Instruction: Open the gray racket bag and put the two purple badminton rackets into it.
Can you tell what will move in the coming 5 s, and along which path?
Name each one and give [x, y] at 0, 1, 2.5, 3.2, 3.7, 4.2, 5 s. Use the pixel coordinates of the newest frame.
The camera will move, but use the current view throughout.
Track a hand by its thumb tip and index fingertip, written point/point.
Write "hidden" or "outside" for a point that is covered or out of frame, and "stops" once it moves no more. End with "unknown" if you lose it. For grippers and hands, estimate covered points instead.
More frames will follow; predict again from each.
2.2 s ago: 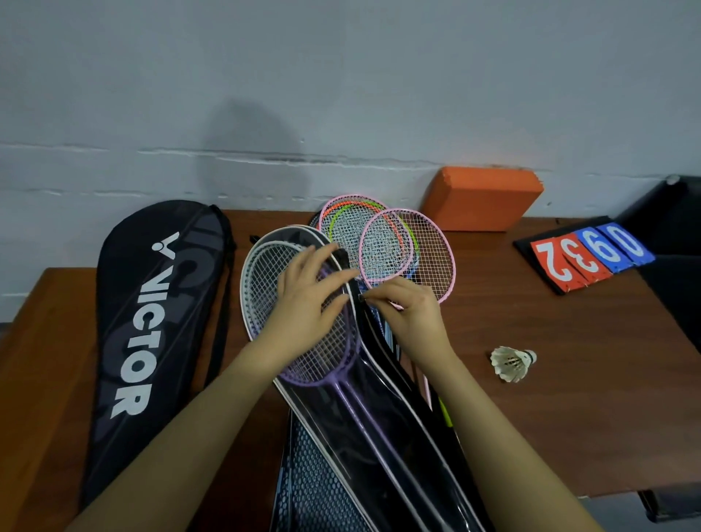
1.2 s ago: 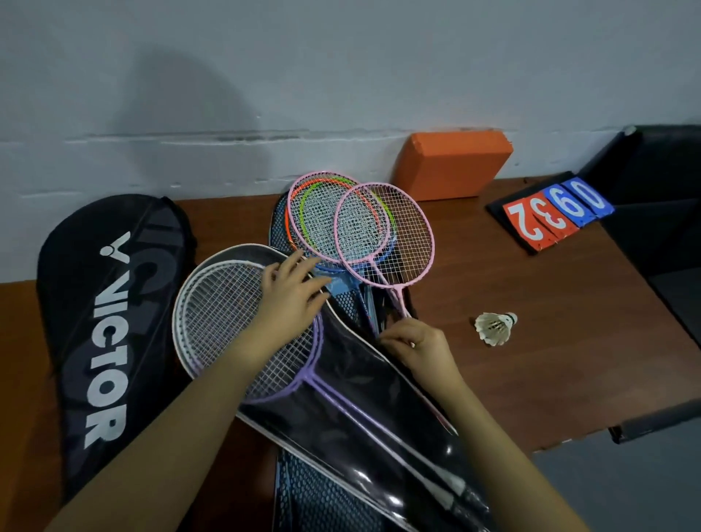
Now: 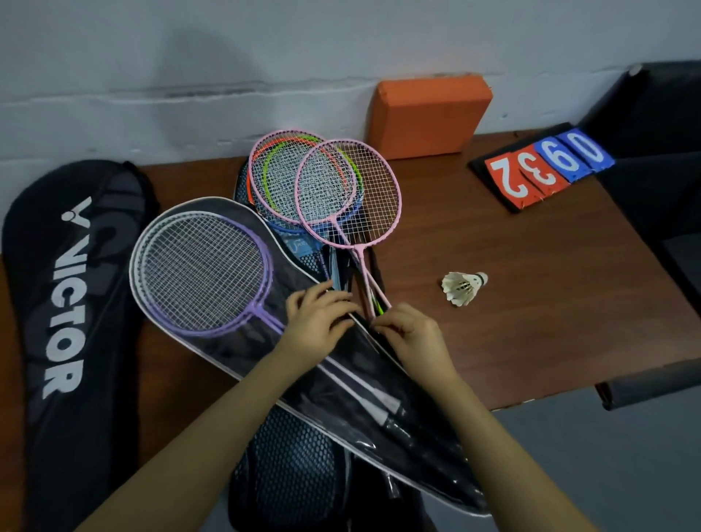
gray clear-front racket bag with purple rackets: [296, 340] [319, 347] [329, 337] [323, 346] [324, 351] [266, 315] [161, 348]
left hand: [352, 318]/[359, 307] [419, 352]/[417, 349] [460, 361]/[453, 341] [355, 387]/[307, 367] [333, 378]/[312, 349] [271, 344]/[240, 308] [172, 425]/[147, 376]
right hand: [381, 327]/[372, 324] [445, 373]/[440, 372] [515, 404]/[511, 394] [414, 356]/[401, 323] [414, 355]/[403, 327] [358, 354]/[355, 322] [240, 421]/[245, 389]

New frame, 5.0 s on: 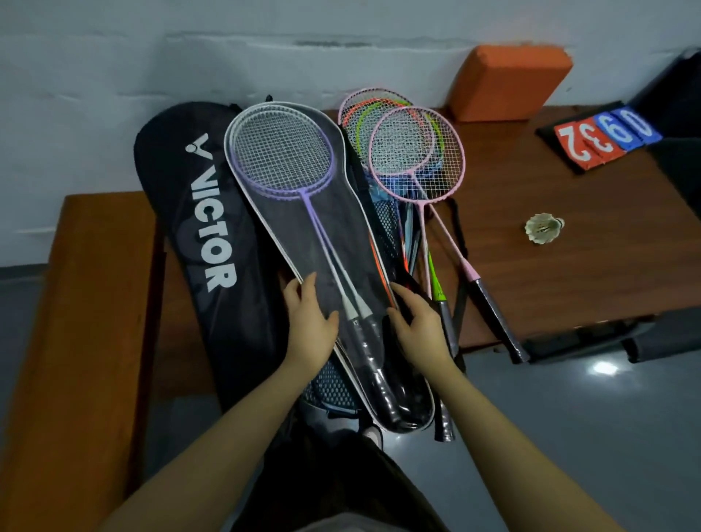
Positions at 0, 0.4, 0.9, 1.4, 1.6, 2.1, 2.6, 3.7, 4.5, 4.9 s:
gray clear-front racket bag with purple rackets: [325, 247] [326, 248] [331, 254] [334, 254] [335, 256] [337, 259] [329, 255] [239, 258] [229, 269] [222, 267]
green badminton racket: [422, 236] [422, 236] [422, 236] [422, 236] [421, 235] [430, 224] stops
left hand: [335, 309]/[313, 269] [394, 331]/[369, 302] [454, 406]/[441, 389] [459, 426]/[459, 424] [448, 427]/[453, 422] [444, 418]/[446, 415] [368, 363]/[341, 338] [219, 298]/[197, 264] [229, 301]/[199, 273] [219, 305]/[199, 270]
right hand: [392, 309]/[391, 285] [451, 355]/[455, 350] [462, 365]/[458, 349] [463, 376]/[460, 370] [443, 373]/[456, 372] [472, 357]/[469, 355] [424, 349]/[425, 326] [282, 310]/[285, 280] [255, 314]/[266, 282] [243, 320]/[252, 296]

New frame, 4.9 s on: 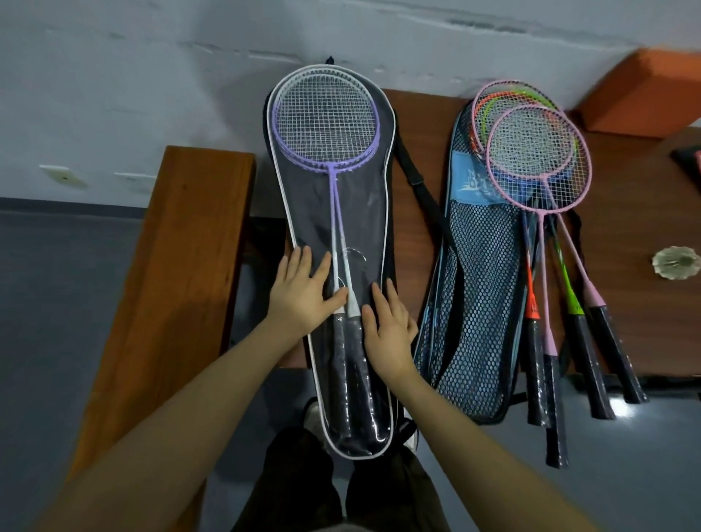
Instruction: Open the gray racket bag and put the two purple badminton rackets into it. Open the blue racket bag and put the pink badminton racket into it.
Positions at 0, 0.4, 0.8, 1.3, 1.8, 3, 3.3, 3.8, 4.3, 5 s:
blue mesh racket bag: [482, 258] [482, 258] [482, 258] [476, 254] [491, 257] [500, 252] [501, 254] [480, 271] [451, 279] [530, 240]
pair of pink badminton rackets: [553, 230] [553, 230] [553, 230] [558, 222] [577, 223] [639, 182] stops
green badminton racket: [556, 243] [556, 243] [556, 243] [564, 231] [569, 226] [676, 206] stops
orange and blue badminton racket: [527, 247] [527, 247] [527, 247] [539, 242] [571, 235] [700, 213] stops
left hand: [344, 286]/[325, 247] [404, 282]/[394, 252] [499, 264]/[489, 238] [484, 239]/[460, 212] [488, 207]/[478, 182] [487, 172]/[473, 140] [506, 183]/[494, 163] [523, 180]/[523, 159] [485, 165]/[493, 144] [522, 137]/[525, 119]
right hand: [366, 306]/[373, 283] [442, 295]/[445, 280] [532, 260]/[549, 237] [532, 244]/[542, 216] [560, 244]/[563, 222] [569, 173]/[569, 150] [569, 193]/[599, 179] [537, 226]/[535, 220] [462, 256]/[460, 241] [604, 196]/[609, 175]

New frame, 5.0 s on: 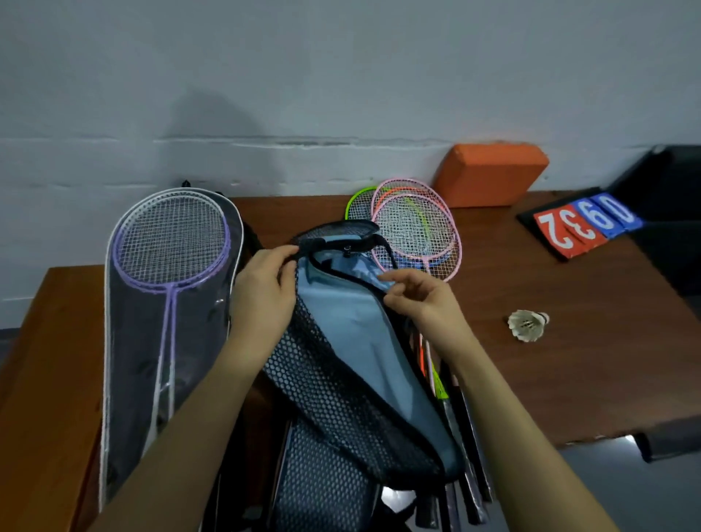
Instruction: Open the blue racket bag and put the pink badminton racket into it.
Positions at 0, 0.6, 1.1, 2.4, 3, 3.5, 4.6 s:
blue mesh racket bag: [340, 346] [333, 360] [340, 350] [359, 318] [348, 323] [349, 330] [362, 326]
pair of pink badminton rackets: [429, 272] [429, 272] [429, 272] [429, 272] [429, 272] [433, 298] [453, 298]
left hand: [289, 260]/[293, 242] [305, 293]/[304, 278] [308, 291]/[304, 269] [340, 282]/[331, 260] [338, 284]/[334, 264] [345, 290]/[338, 271] [360, 291]/[354, 269]
right hand: [384, 299]/[378, 282] [384, 277]/[398, 258] [373, 269]/[369, 259] [368, 262]/[364, 258] [383, 278]/[380, 274] [428, 331]/[426, 322] [440, 305]/[437, 300]

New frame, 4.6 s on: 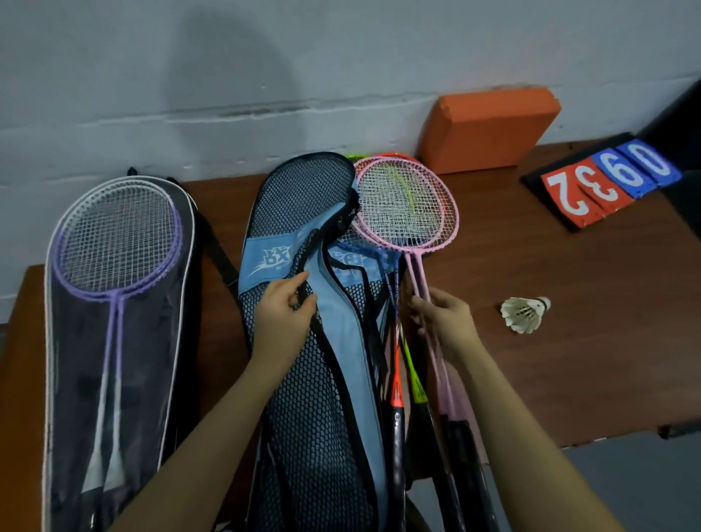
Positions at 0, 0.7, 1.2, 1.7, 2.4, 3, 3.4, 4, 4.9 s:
blue mesh racket bag: [315, 335] [349, 343] [358, 340] [329, 367] [322, 350] [323, 331] [325, 351] [341, 382] [332, 419]
pair of pink badminton rackets: [423, 296] [477, 335] [441, 388] [390, 376] [366, 303] [373, 306] [379, 323] [384, 334] [354, 341]
left hand: [312, 295]/[305, 268] [360, 289]/[350, 259] [360, 279]/[354, 245] [344, 314]/[340, 285] [329, 315]/[330, 294] [340, 320]/[336, 295] [378, 446]/[357, 395] [382, 506]/[376, 469] [371, 512]/[363, 470]
right hand: [415, 300]/[412, 293] [474, 344]/[465, 362] [453, 406]/[450, 431] [398, 393]/[390, 399] [362, 314]/[358, 306] [378, 335]/[381, 316] [412, 424]/[413, 393] outside/[462, 491] outside/[417, 521]

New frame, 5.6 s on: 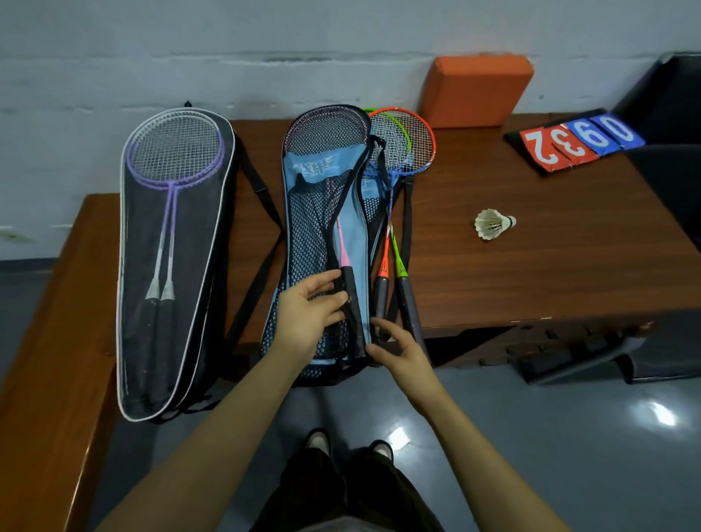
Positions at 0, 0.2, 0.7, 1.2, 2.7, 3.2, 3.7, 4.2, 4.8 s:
blue mesh racket bag: [325, 228] [325, 228] [338, 228] [377, 230] [357, 203] [374, 200] [382, 183] [378, 173] [381, 189]
left hand: [345, 295]/[342, 270] [340, 289]/[337, 266] [368, 308]/[356, 271] [423, 318]/[428, 292] [379, 142]/[371, 139] [367, 129]/[368, 118] [367, 113]/[368, 89] [364, 113]/[363, 84] [362, 123]/[367, 94]
right hand: [367, 346]/[368, 322] [374, 331]/[370, 314] [375, 347]/[382, 321] [447, 327]/[446, 311] [387, 168]/[384, 164] [397, 164]/[393, 159] [397, 97]/[398, 76] [390, 72]/[394, 56] [386, 133]/[381, 131]

